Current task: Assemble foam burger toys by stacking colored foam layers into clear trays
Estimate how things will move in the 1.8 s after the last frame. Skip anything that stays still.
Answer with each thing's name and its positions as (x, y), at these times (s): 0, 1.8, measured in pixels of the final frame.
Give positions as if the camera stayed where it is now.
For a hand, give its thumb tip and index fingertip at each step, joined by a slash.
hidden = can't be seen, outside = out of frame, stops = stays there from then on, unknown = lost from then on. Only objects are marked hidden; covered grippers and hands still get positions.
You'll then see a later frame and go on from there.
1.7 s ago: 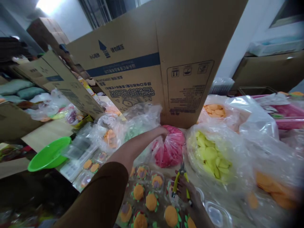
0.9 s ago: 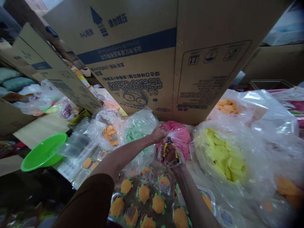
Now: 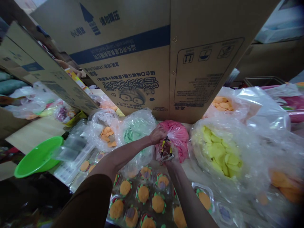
yellow-handled cutting pliers: (166, 144) outside
plastic bag of red foam slices: (174, 139) (173, 154)
left hand: (164, 136)/(165, 135) (180, 149)/(180, 142)

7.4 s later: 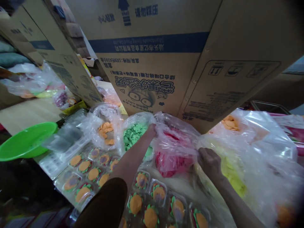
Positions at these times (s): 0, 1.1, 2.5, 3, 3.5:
right hand: (196, 155)/(194, 156) (178, 158)/(177, 155) (175, 123)/(175, 123) (184, 130)/(183, 131) (184, 127)/(184, 127)

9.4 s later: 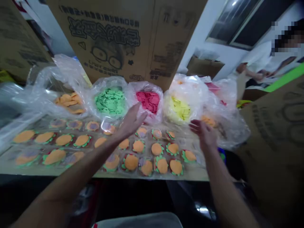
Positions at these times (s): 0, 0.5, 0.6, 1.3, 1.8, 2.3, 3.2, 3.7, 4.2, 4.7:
plastic bag of orange foam buns: (219, 125) (219, 125) (219, 125) (219, 125) (219, 125) (219, 125) (219, 125) (203, 121) (206, 124) (211, 122)
clear clamshell tray: hidden (208, 175) (207, 171) (199, 152) (189, 144) (195, 145) (189, 147) (190, 145) (191, 148) (195, 147)
orange foam bun: hidden hidden hidden hidden hidden hidden (187, 145) (188, 144) (191, 146) (195, 146)
left hand: (148, 114)/(142, 103) (187, 149)/(186, 134) (187, 145)/(183, 129) (210, 146)/(203, 144) (186, 132)/(193, 138) (191, 132)/(199, 138) (186, 138)/(192, 142) (188, 137)/(193, 141) (189, 138)/(197, 144) (188, 133)/(202, 142)
right hand: (198, 120)/(191, 122) (179, 134)/(168, 132) (187, 138)/(177, 136) (206, 150)/(202, 146) (210, 124)/(207, 122) (209, 124)/(210, 124) (237, 133)/(250, 130) (199, 126)/(200, 122) (218, 135)/(217, 126) (210, 123)/(206, 122)

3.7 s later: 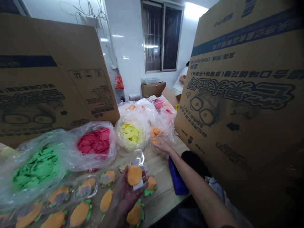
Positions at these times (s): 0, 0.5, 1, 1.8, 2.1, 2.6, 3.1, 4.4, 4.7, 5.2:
clear clamshell tray: (137, 175) (141, 177) (139, 176) (106, 192) (94, 192) (97, 185) (106, 177) (82, 194) (79, 196) (71, 203)
orange foam bun: (134, 175) (138, 176) (135, 176) (103, 193) (91, 193) (96, 184) (104, 183) (71, 205) (69, 205) (65, 212)
yellow foam cheese slice: hidden hidden hidden hidden hidden hidden (99, 173) (79, 193) (77, 194) (72, 200)
left hand: (131, 166)/(140, 167) (133, 167)/(144, 169) (126, 164)/(141, 167) (93, 177)/(105, 178) (83, 180)/(93, 179) (87, 174)/(96, 173) (90, 170)/(103, 165) (69, 184)/(80, 181) (68, 184)/(78, 182) (60, 192)/(72, 186)
right hand: (154, 143)/(155, 138) (172, 143)/(169, 135) (156, 137)/(155, 138) (133, 138)/(134, 140) (131, 136)/(131, 134) (130, 130)/(132, 132) (96, 165)/(100, 163) (103, 140)/(106, 139) (100, 130)/(102, 131) (60, 170)/(66, 168)

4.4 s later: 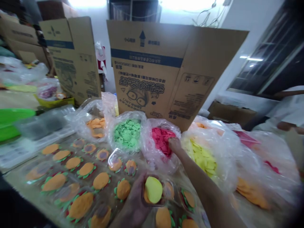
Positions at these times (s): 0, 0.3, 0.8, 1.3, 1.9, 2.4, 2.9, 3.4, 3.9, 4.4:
clear clamshell tray: (154, 191) (154, 193) (151, 197) (145, 203) (126, 201) (111, 193) (101, 184) (101, 180) (92, 203) (77, 221)
orange foam bun: (147, 195) (148, 196) (145, 201) hidden hidden hidden hidden hidden hidden hidden
red foam tomato slice: hidden hidden (156, 169) (144, 202) (123, 203) (112, 190) (102, 181) (101, 178) (83, 217) hidden
green foam lettuce leaf: hidden hidden hidden hidden hidden hidden hidden (119, 144) (78, 209) (71, 221)
left hand: (149, 171)/(157, 178) (151, 172)/(158, 179) (146, 175)/(154, 180) (134, 177)/(148, 184) (122, 178)/(130, 186) (105, 173)/(114, 174) (90, 169)/(103, 170) (90, 165)/(104, 163) (76, 184)/(93, 183) (67, 192)/(80, 197)
right hand: (167, 141)/(169, 142) (173, 132)/(173, 134) (157, 160)/(158, 159) (145, 188)/(141, 191) (120, 202)/(115, 202) (123, 164)/(120, 163) (132, 142)/(132, 143) (118, 141)/(123, 139) (78, 198)/(88, 188) outside

